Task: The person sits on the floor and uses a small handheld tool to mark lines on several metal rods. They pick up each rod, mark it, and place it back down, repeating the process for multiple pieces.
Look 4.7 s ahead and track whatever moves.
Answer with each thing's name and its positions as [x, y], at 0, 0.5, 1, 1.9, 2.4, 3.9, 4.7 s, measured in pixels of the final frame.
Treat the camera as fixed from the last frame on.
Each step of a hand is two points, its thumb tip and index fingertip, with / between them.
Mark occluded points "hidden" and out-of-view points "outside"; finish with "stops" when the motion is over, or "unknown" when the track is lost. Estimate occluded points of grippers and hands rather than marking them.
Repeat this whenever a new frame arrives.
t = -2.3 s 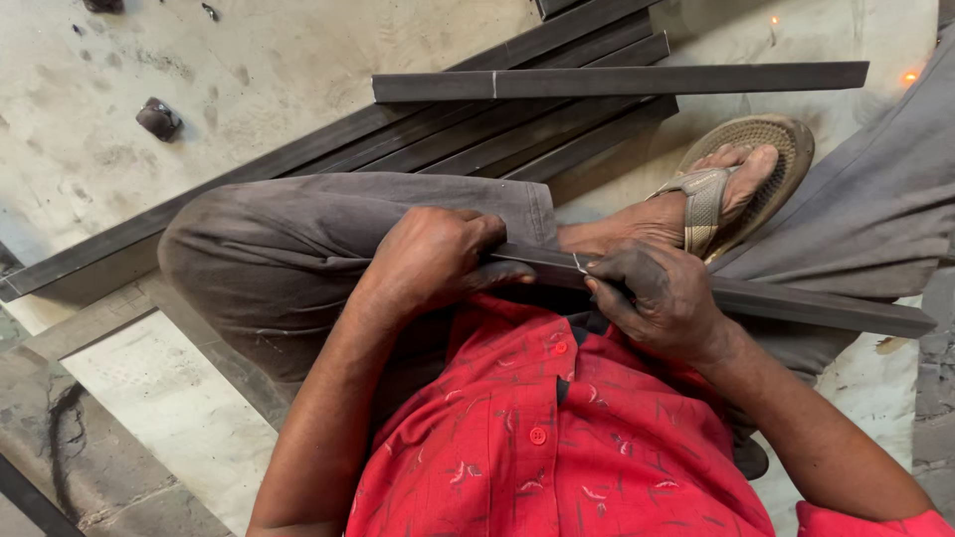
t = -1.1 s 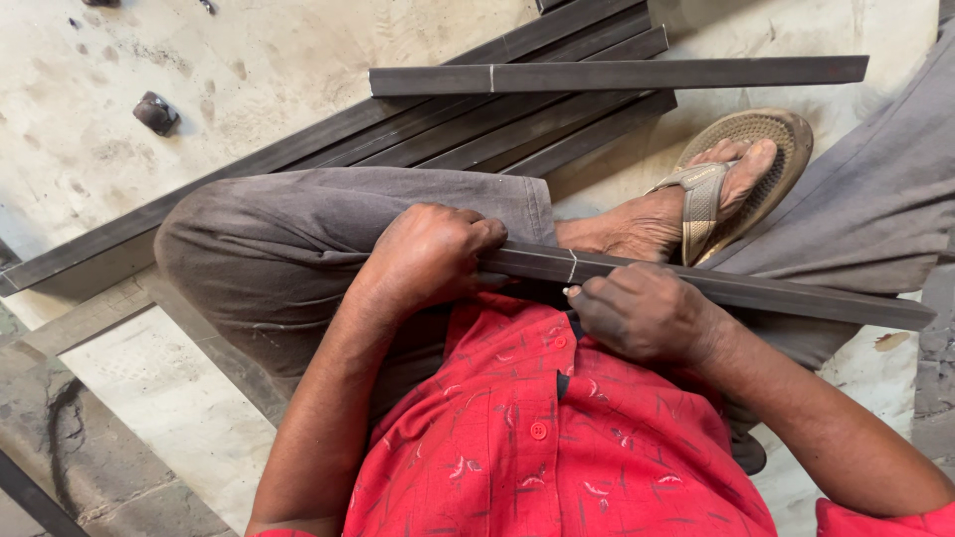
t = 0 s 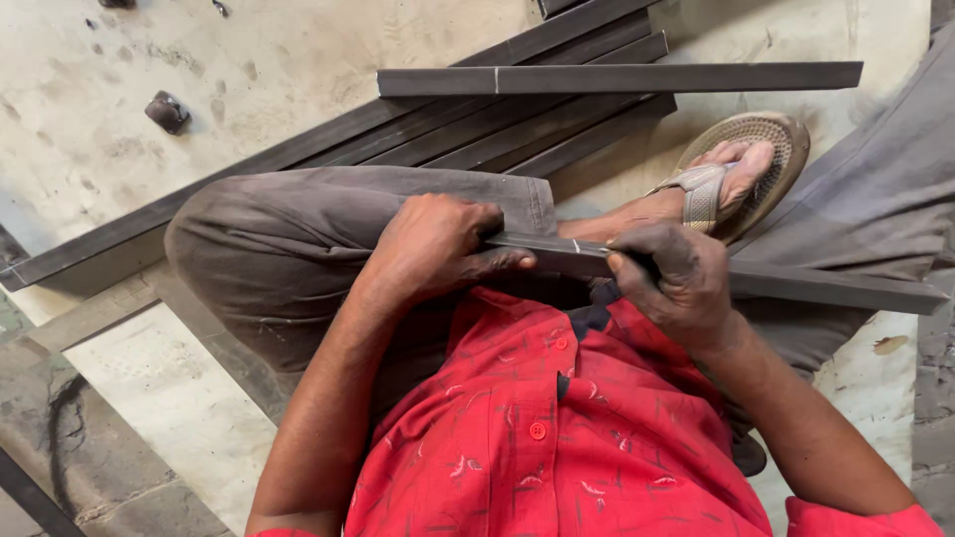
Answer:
dark square metal rod: [707, 276] [707, 275] [707, 275] [707, 277] [709, 280] outside outside
small white chalk piece: [604, 252] [579, 249] [578, 247] [581, 265] [580, 253] hidden hidden
left hand: [529, 266]/[476, 241] [528, 253]/[485, 246] [529, 252]/[482, 246] [532, 252]/[482, 247] [529, 253]/[480, 247] outside outside
right hand: [612, 253]/[621, 244] [591, 257]/[610, 250] [586, 255]/[605, 246] [588, 283]/[592, 271] [588, 271]/[595, 257] outside outside

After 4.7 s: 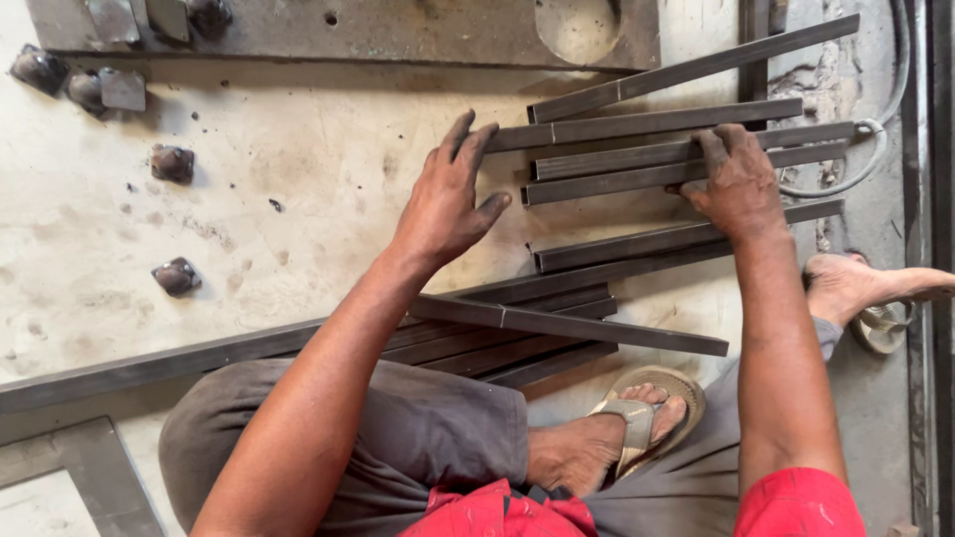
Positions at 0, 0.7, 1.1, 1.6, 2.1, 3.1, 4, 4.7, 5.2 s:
dark square metal rod: [642, 124] [573, 178] stops
dark square metal rod: [569, 327] [569, 327] [569, 327] [605, 319] [612, 325] [603, 329] [600, 321] [586, 325] [587, 332]
dark square metal rod: [692, 151] [702, 181] [603, 282] [619, 304] [617, 297] [613, 292] [601, 298] [588, 300] [589, 307]
left hand: [508, 200]/[489, 126] [521, 214]/[490, 191] [480, 232]/[438, 215] [438, 326]/[398, 291] [414, 329]/[390, 311] [405, 329]/[387, 312] [407, 321]/[390, 295] [418, 320]/[405, 306] [417, 327]/[391, 272]
right hand: [683, 187]/[702, 128] [684, 201]/[719, 164] [596, 305]/[626, 270] [597, 320]/[609, 283] [608, 310]/[630, 274] [597, 346]/[611, 330] [595, 330]/[603, 283] [594, 333]/[600, 292] [590, 336]/[593, 294]

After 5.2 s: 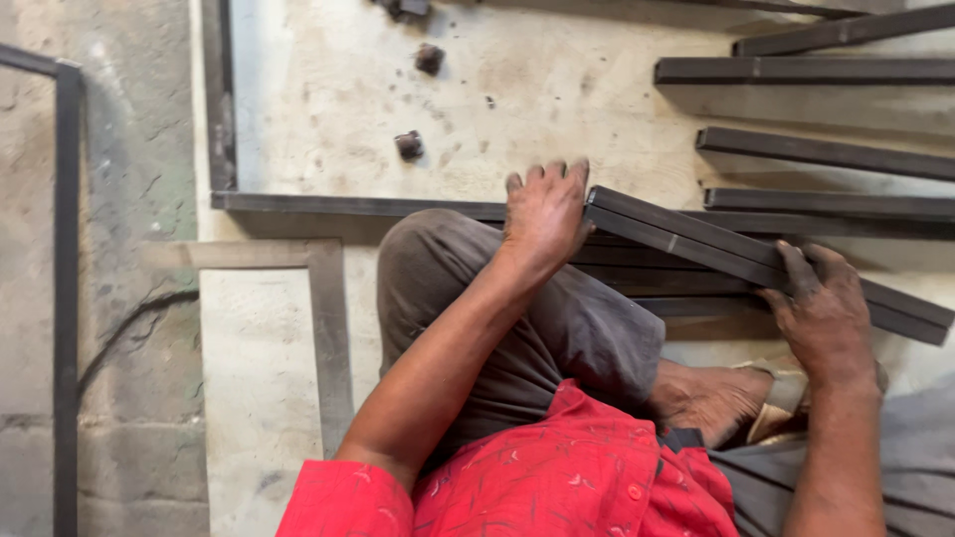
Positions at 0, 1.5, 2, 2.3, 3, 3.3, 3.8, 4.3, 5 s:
dark square metal rod: [762, 274] [757, 295] [757, 295] [756, 295] [757, 296] [728, 270] stops
dark square metal rod: [770, 255] [788, 260] [791, 256] [790, 254] [795, 256] [798, 263] [801, 427] [783, 448] [773, 444]
small white chalk piece: hidden [675, 241] [674, 242] [673, 241] [734, 227] [756, 214] [786, 358] [722, 389] [732, 376]
left hand: [584, 228]/[572, 173] [603, 255]/[629, 205] [606, 252]/[633, 205] [605, 252]/[633, 204] [629, 247]/[625, 198] [632, 227]/[644, 191] [662, 332]/[658, 288] [631, 312]/[625, 305] [635, 310]/[628, 309]
right hand: [761, 291]/[780, 242] [675, 247]/[688, 239] [675, 247]/[685, 238] [673, 248]/[684, 237] [738, 236]/[750, 230] [756, 216]/[776, 209] [788, 366]/[808, 358] [731, 407]/[737, 393] [739, 382]/[733, 371]

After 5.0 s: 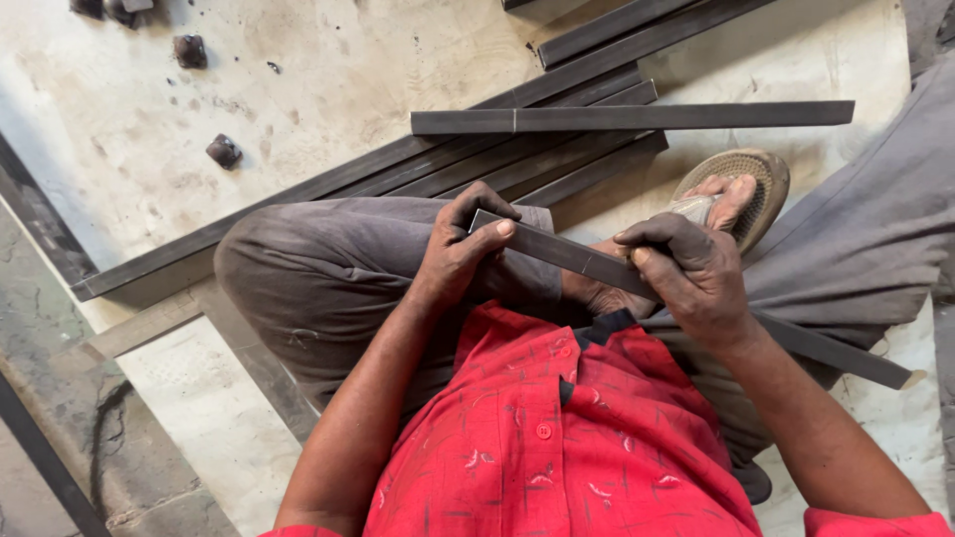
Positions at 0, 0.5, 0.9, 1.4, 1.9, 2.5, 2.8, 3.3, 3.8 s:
dark square metal rod: [689, 301] [682, 298] [681, 299] [672, 295] [664, 300] [658, 294] [657, 294] [652, 299] [634, 303]
small white chalk piece: [627, 251] [602, 271] [592, 270] [594, 268] [588, 276] [602, 281] [616, 276] [599, 276] [581, 282]
right hand: [636, 254]/[625, 245] [616, 283]/[613, 264] [602, 277]/[605, 261] [607, 278]/[607, 256] [594, 283]/[603, 270] [615, 291]/[609, 272] [623, 290]/[617, 258] [611, 285]/[616, 274] [587, 288]/[600, 280]

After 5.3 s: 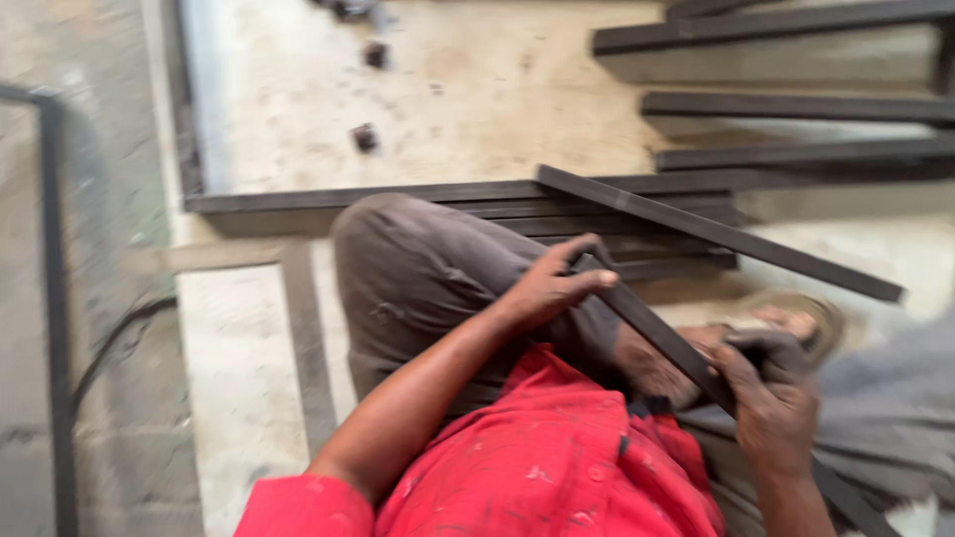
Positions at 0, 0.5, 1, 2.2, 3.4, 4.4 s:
dark square metal rod: [724, 391] [709, 401] [652, 355] [725, 381] stops
small white chalk piece: hidden hidden hidden [684, 341] [662, 340] [670, 333]
left hand: [611, 278]/[602, 275] [613, 306]/[605, 306] [626, 304]/[616, 304] [614, 244]/[601, 257] [619, 249]/[610, 262] [615, 250]/[608, 264]
right hand: [729, 353]/[735, 347] [740, 369]/[746, 363] [761, 247]/[770, 239] [689, 349]/[701, 343] [660, 355]/[675, 347] [673, 345]/[687, 341]

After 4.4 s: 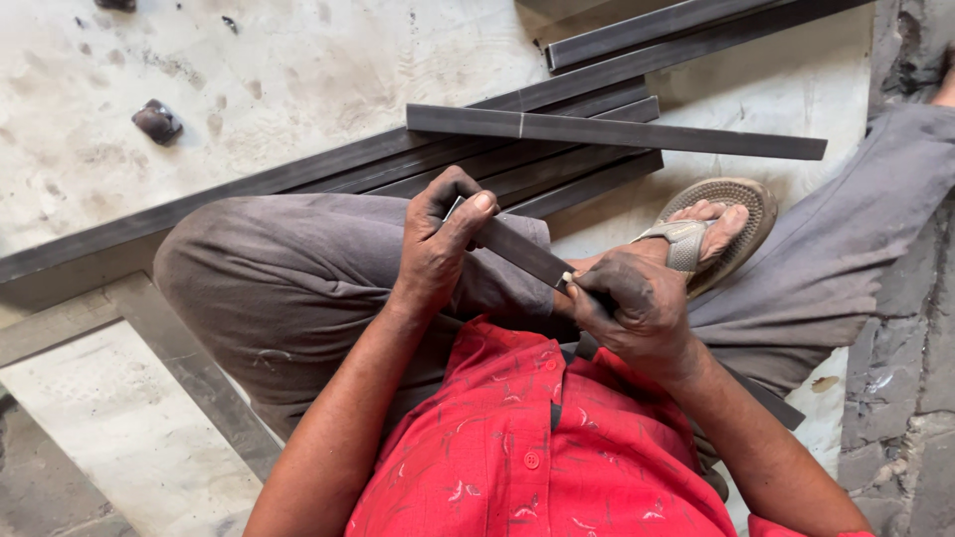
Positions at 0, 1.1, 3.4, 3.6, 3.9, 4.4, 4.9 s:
dark square metal rod: [627, 313] [674, 328] [639, 230] [644, 221] [664, 249] [690, 272] [685, 269]
small white chalk piece: [569, 277] [590, 288] hidden hidden hidden hidden [612, 219]
left hand: [486, 198]/[485, 213] [494, 206]/[491, 217] [553, 169]/[556, 170] [562, 169]/[562, 170] [548, 174]/[545, 168] [520, 174]/[514, 178] [506, 169]/[496, 188]
right hand: [575, 288]/[587, 284] [591, 299]/[608, 297] unknown

